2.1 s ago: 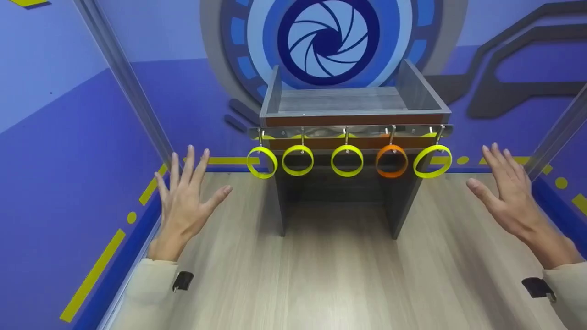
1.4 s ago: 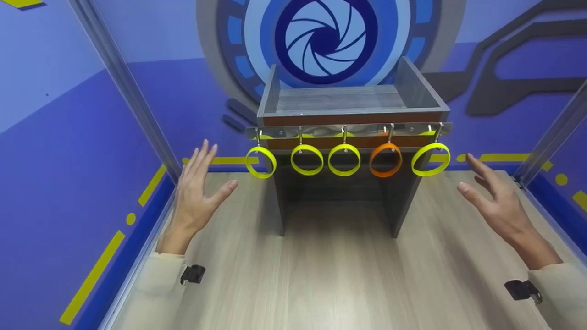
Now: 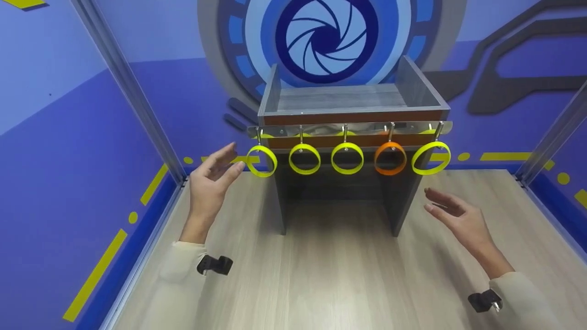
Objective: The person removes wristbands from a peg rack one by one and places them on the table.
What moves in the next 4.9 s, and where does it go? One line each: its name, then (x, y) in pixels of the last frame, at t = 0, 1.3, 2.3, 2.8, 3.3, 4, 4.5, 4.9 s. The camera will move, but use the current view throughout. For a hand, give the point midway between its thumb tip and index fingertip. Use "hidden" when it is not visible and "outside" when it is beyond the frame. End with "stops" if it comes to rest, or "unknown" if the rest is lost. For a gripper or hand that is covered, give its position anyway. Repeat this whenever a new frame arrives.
yellow wristband: (261, 161) (262, 162) (262, 160) (250, 155) (231, 170) (239, 202) (252, 218) (259, 226)
left hand: (243, 159) (253, 161) (250, 153) (235, 149) (217, 167) (228, 203) (241, 219) (250, 227)
right hand: (430, 201) (407, 209) stops

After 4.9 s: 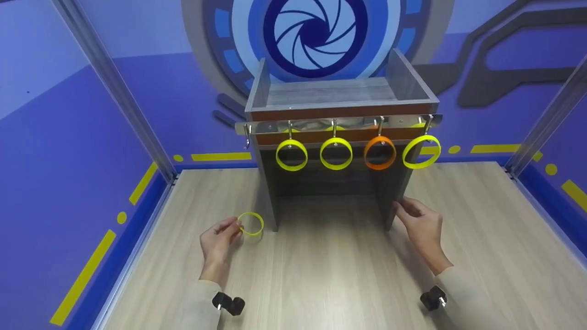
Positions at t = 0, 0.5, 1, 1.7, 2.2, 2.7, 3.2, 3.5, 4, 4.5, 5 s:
left hand: (242, 224) (248, 229) (250, 233) (248, 225) (254, 205) (268, 185) (279, 168) (282, 166) (286, 165) (283, 161) (277, 159)

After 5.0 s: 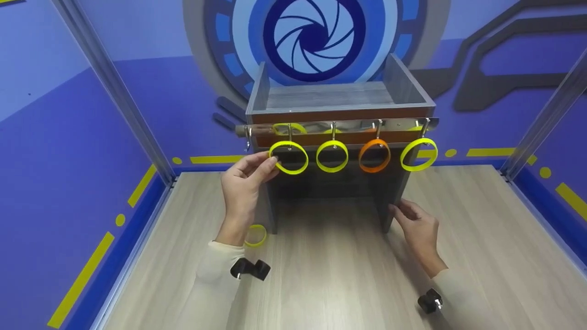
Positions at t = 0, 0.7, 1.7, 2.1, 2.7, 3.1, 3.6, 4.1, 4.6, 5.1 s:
yellow wristband: (288, 158) (282, 157) (250, 176) (241, 192) (232, 208) (231, 217) (230, 227) (232, 232) stops
left hand: (277, 162) (271, 162) (239, 183) (231, 197) (224, 213) (224, 221) (224, 229) (225, 235) stops

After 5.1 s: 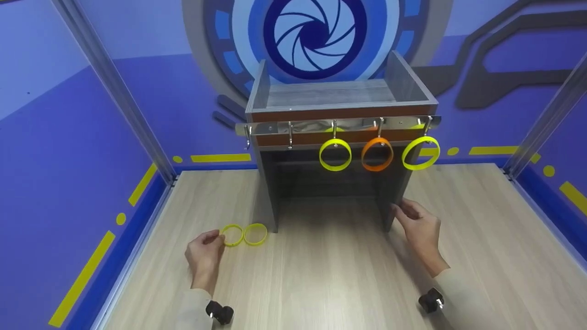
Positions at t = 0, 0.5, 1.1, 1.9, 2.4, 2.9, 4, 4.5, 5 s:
left hand: (225, 237) (235, 222) (254, 205) (280, 189) (297, 180) (313, 171) (327, 164) (326, 161) (320, 164)

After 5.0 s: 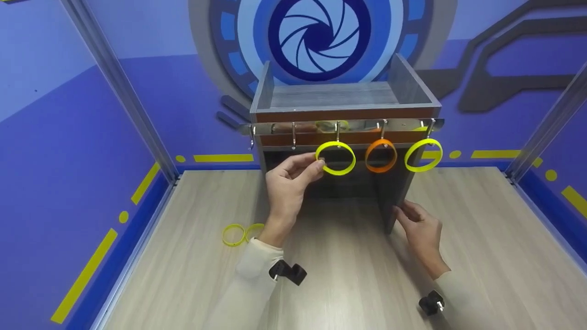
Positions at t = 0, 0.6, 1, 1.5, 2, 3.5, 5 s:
yellow wristband: (336, 158) (323, 165) (305, 170) (287, 179) (258, 192) (212, 222) (210, 237)
left hand: (323, 164) (312, 172) (295, 177) (278, 186) (251, 199) (206, 228) (203, 241)

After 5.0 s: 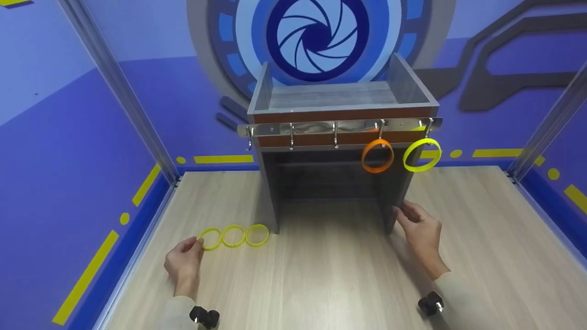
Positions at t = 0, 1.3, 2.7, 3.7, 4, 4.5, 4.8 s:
left hand: (203, 242) (264, 203) (336, 181) (358, 170) (364, 169) (370, 168) (370, 167)

